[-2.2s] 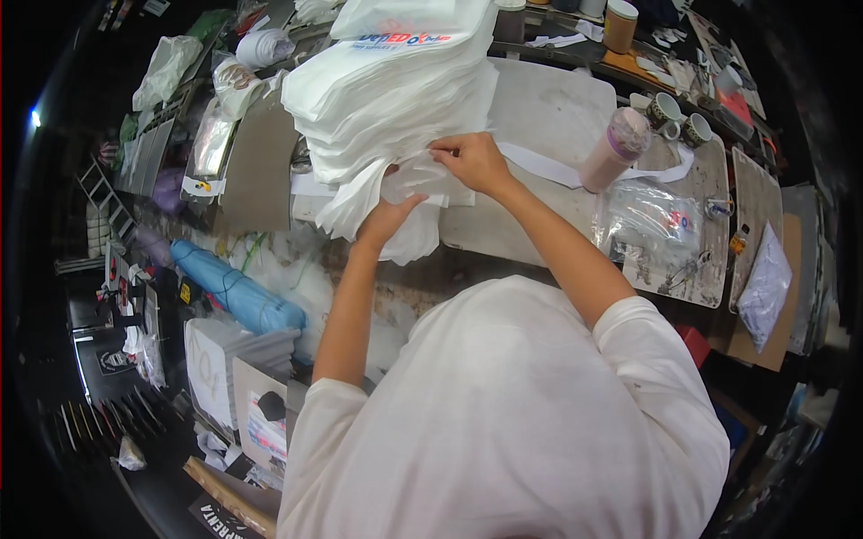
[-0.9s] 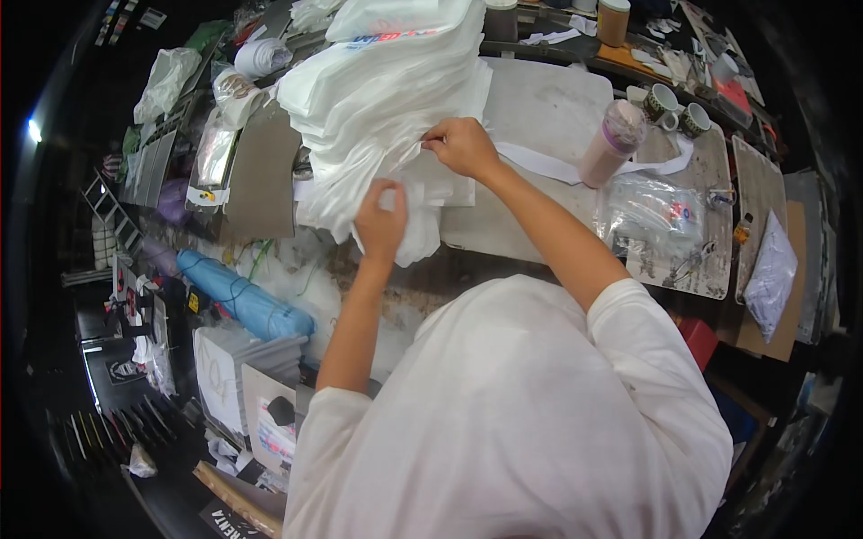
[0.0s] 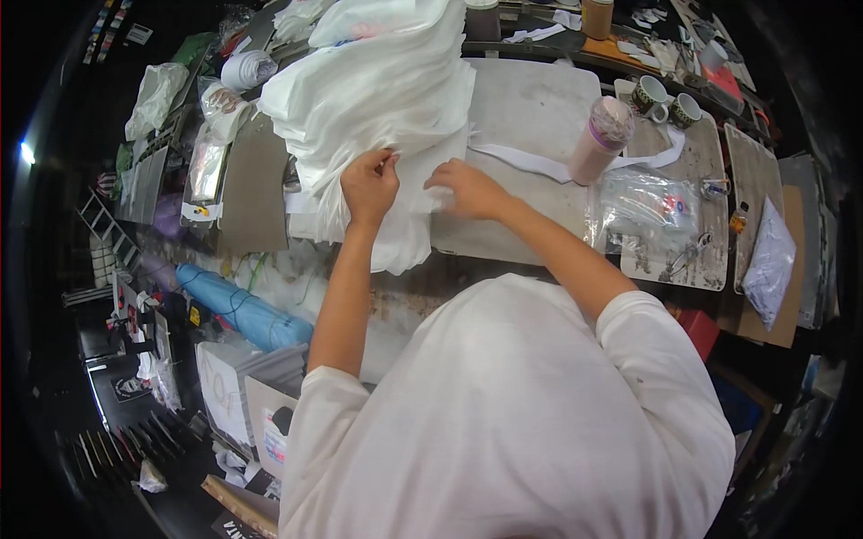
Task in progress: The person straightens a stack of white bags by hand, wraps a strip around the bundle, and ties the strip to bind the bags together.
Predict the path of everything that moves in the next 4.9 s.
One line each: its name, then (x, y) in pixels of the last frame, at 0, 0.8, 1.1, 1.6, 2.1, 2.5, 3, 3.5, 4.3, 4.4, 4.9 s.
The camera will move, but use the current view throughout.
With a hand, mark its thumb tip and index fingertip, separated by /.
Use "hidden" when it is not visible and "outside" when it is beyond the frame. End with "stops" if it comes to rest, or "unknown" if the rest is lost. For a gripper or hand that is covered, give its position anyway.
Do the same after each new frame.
left hand: (393, 157)/(390, 154) (394, 176)/(390, 173) (425, 218)/(414, 206) (428, 209)/(420, 202) (409, 184)/(402, 185) (404, 180)/(398, 182) (431, 210)/(420, 196) (405, 178)/(401, 175) (422, 207)/(416, 207) (435, 210)/(425, 206) (420, 186)/(414, 184)
right hand: (441, 199)/(438, 189) (412, 165)/(412, 161) (407, 161)/(408, 157) (409, 163)/(410, 158) (419, 171)/(420, 164) (421, 206)/(417, 199) (408, 176)/(411, 170) (443, 174)/(441, 170) (424, 150)/(420, 148) stops

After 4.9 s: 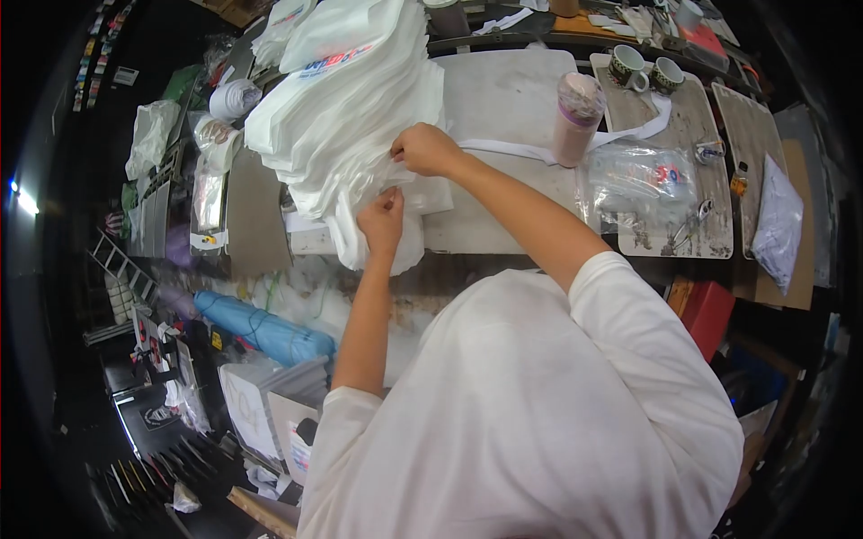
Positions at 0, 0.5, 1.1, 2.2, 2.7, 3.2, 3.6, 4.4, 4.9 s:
stack of white printed bags: (351, 119) (350, 117) (347, 122) (342, 123) (344, 124) (343, 122) (337, 128) (322, 125) (315, 113)
left hand: (400, 192)/(395, 191) (383, 172)/(376, 171) (384, 175)/(378, 175) (422, 217)/(392, 191) (404, 187)/(399, 185) (399, 182)/(394, 181) (325, 194)/(334, 190) (252, 104)/(267, 109) (273, 127)/(286, 115)
right hand: (404, 158)/(396, 156) (424, 187)/(420, 177) (405, 179)/(404, 176) (385, 167)/(382, 166) (395, 171)/(394, 168) (416, 197)/(417, 193) (431, 186)/(434, 183) (352, 15)/(360, 9) (370, 78)/(356, 80)

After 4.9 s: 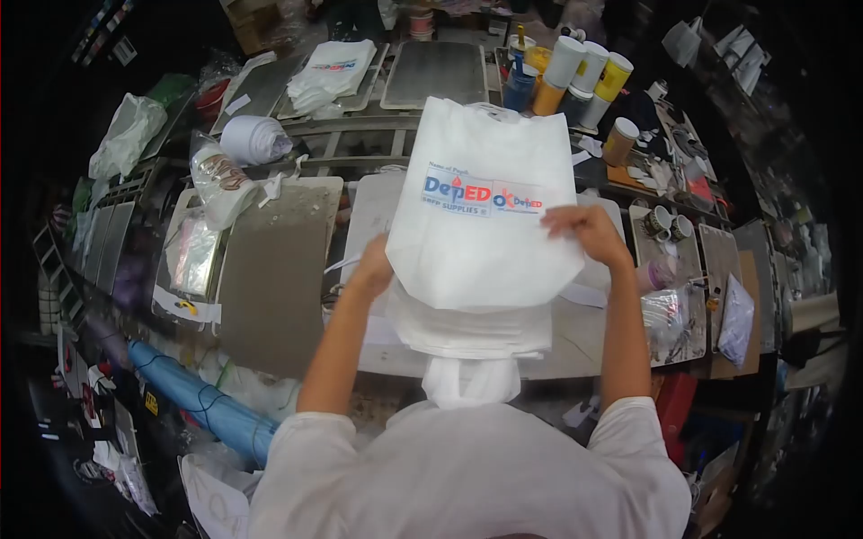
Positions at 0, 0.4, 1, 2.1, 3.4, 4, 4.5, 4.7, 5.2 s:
stack of white printed bags: (479, 236) (487, 251) (492, 251) (492, 262) (492, 262) (492, 262) (492, 262) (492, 262) (489, 270)
long white fabric strip: (583, 294) (583, 294) (583, 294) (364, 256) (325, 230) (331, 204) (303, 222) (315, 228) (505, 119)
left hand: (398, 225)/(404, 211) (452, 206)/(449, 203) (446, 232)/(436, 218) (335, 252)/(342, 263) (301, 187)/(314, 189) (301, 128)/(331, 160) (148, 211)/(164, 225) (139, 182)/(160, 198) (638, 133)/(635, 117)
right hand: (571, 233)/(552, 227) (540, 227)/(532, 233) (558, 197)/(571, 180) (589, 161)/(586, 169) (609, 278)/(614, 273) (600, 268)/(604, 266) (632, 275)/(628, 268) (697, 266)/(689, 260) (494, 218)/(470, 191)

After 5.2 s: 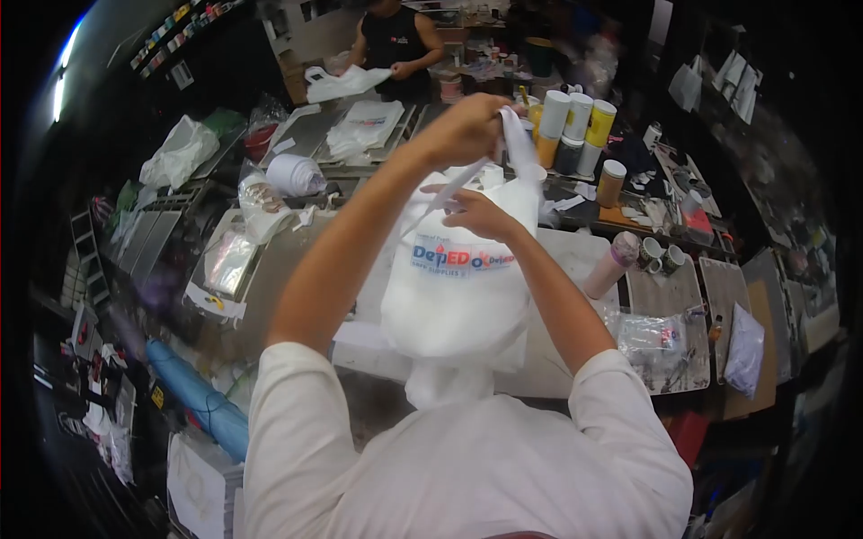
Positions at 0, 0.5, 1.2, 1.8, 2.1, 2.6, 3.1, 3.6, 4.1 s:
long white fabric strip: (485, 159) (448, 219) (454, 240) (456, 203) (459, 254) (463, 245) (456, 230) (455, 248) (461, 207)
left hand: (511, 125)/(522, 119) (434, 223)/(429, 229) (443, 211)/(445, 234) (407, 184)/(411, 177) (362, 233)/(363, 229) (416, 242)/(414, 233) (408, 217)/(402, 212) (437, 238)/(422, 244) (429, 173)/(438, 176)
right hand: (447, 214)/(432, 196) (453, 207)/(462, 226) (475, 223)/(460, 218) (519, 192)/(504, 193) (573, 240)/(566, 246) (511, 227)/(510, 226) (520, 193)/(507, 209) (477, 254)/(486, 246) (503, 181)/(490, 193)

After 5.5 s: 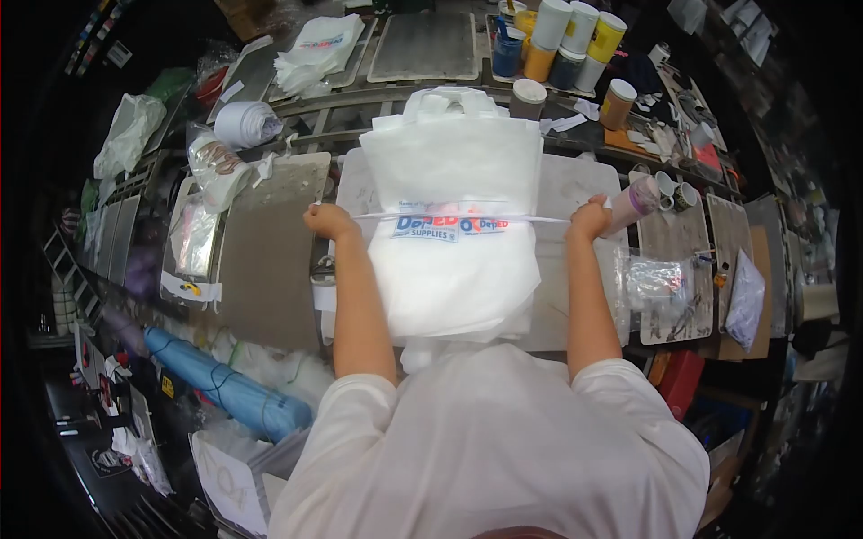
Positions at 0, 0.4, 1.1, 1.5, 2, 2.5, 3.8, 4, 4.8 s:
stack of white printed bags: (453, 226) (453, 226) (448, 223) (452, 224) (456, 235) (459, 249) (432, 239) (443, 272) (398, 138)
long white fabric strip: (452, 214) (458, 205) (454, 213) (454, 218) (455, 230) (455, 249) (437, 259) (443, 291) (398, 245)
left hand: (311, 205)/(319, 203) (416, 196)/(408, 174) (378, 219)/(377, 212) (353, 227)/(349, 224) (347, 224)/(343, 226) (374, 226)/(372, 239) (374, 266)/(378, 279) (351, 279)/(358, 290) (90, 161)/(135, 149)
right hand: (601, 194)/(588, 201) (524, 209)/(535, 203) (532, 224)/(539, 218) (559, 221)/(567, 221) (586, 217)/(581, 231) (540, 227)/(544, 235) (527, 298)/(524, 299) (514, 309)/(509, 311) (464, 173)/(459, 185)

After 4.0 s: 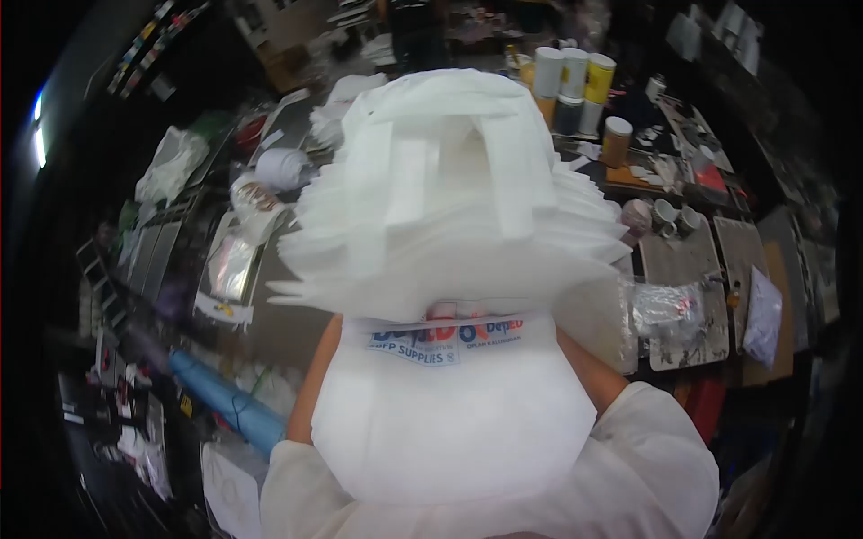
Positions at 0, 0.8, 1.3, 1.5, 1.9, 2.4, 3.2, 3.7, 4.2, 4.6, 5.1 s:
stack of white printed bags: (450, 299) (396, 163) (431, 207) (433, 226) (445, 263) (443, 274) (453, 276) (446, 275) stops
long white fabric strip: (448, 313) (390, 243) (425, 189) (424, 222) (440, 250) (444, 259) (457, 259) (426, 253) (426, 266) (430, 266) (441, 246)
left hand: (367, 295)/(373, 307) (194, 152)/(219, 155) (371, 182)/(359, 172) (390, 201)/(374, 194) (400, 225)/(392, 238) (411, 230)/(416, 246) (431, 248)/(429, 240) (442, 253)/(434, 238) (442, 252)/(427, 226) (436, 259)/(432, 223) (442, 273)/(447, 251)
right hand: (515, 333)/(512, 336) (446, 196)/(446, 208) (473, 178)/(476, 191) (478, 193)/(479, 213) (482, 247)/(490, 258) (488, 275)/(472, 266) (483, 275)/(488, 272) (429, 257)/(422, 270) (421, 243)/(428, 246) (445, 230)/(432, 238) (450, 227)/(437, 234)

